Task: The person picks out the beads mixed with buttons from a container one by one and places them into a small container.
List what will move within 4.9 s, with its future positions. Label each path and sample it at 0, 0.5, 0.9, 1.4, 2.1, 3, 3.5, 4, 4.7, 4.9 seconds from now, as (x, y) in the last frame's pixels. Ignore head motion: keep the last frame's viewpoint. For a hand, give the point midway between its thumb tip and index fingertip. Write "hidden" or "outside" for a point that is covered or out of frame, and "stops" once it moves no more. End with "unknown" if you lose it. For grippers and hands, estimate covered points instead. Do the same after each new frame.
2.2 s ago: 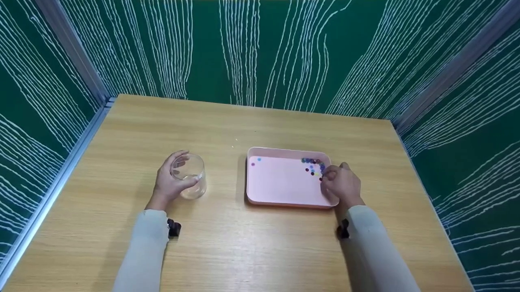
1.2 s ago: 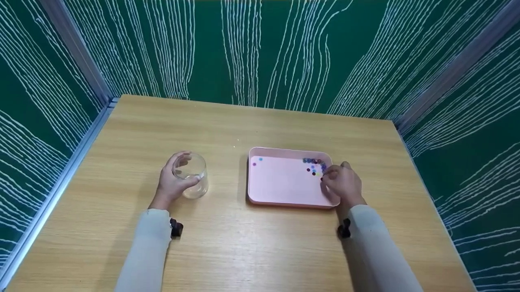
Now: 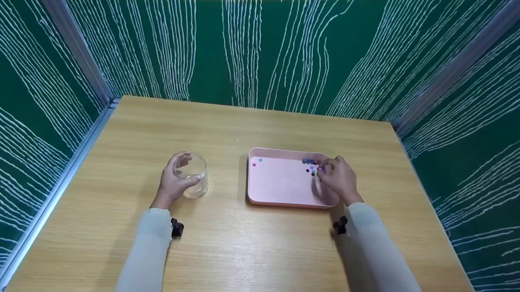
small translucent pale bead: (318, 168) (311, 166) (303, 165) (291, 163) (270, 164) (226, 164) (211, 164) (205, 162) (200, 164) (200, 164)
right hand: (330, 168) (321, 166) (313, 164) (302, 162) (283, 163) (238, 161) (222, 161) (217, 160) (213, 163) (213, 163)

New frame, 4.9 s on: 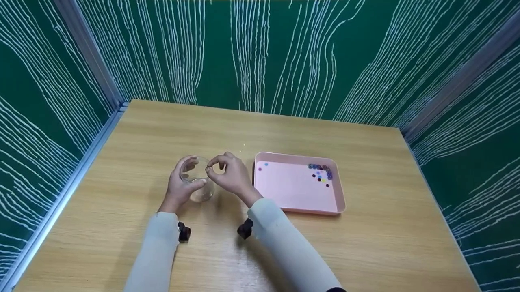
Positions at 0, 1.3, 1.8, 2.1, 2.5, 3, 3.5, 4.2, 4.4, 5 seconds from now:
right hand: (219, 167) (219, 169) (219, 165) (221, 161) (229, 159) (245, 157) (265, 156) (283, 156) (288, 156) (302, 155)

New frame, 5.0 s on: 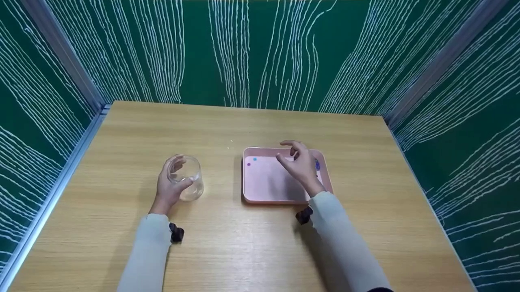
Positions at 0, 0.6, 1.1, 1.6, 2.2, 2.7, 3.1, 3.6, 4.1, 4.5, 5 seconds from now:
right hand: (289, 147) (301, 149) (311, 150) (323, 156) (327, 162) (329, 167) (330, 168) (331, 167) (330, 168) (329, 167) (328, 163)

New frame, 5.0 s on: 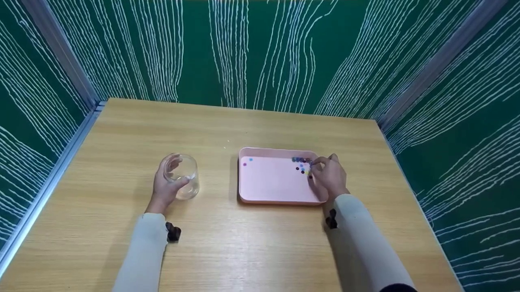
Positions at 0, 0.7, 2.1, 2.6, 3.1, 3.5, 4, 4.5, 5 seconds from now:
small light blue bead: (310, 164) (304, 159) (262, 158) (252, 158) (242, 159) (236, 161) (227, 161) (215, 163) (205, 164)
right hand: (323, 165) (315, 158) (273, 156) (263, 156) (252, 157) (246, 159) (236, 159) (224, 161) (215, 162)

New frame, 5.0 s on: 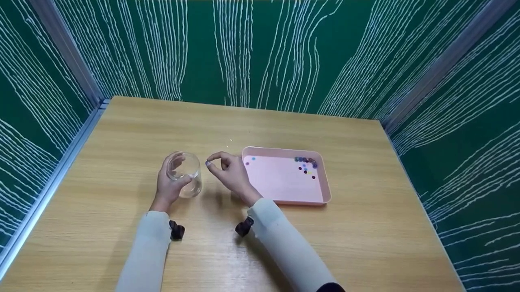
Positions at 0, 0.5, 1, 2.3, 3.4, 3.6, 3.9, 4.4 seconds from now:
small light blue bead: (208, 163) (200, 165) (195, 167) (195, 167) hidden hidden hidden hidden
right hand: (218, 160) (210, 163) (205, 165) (206, 165) (209, 161) (213, 159) (219, 159) (226, 158)

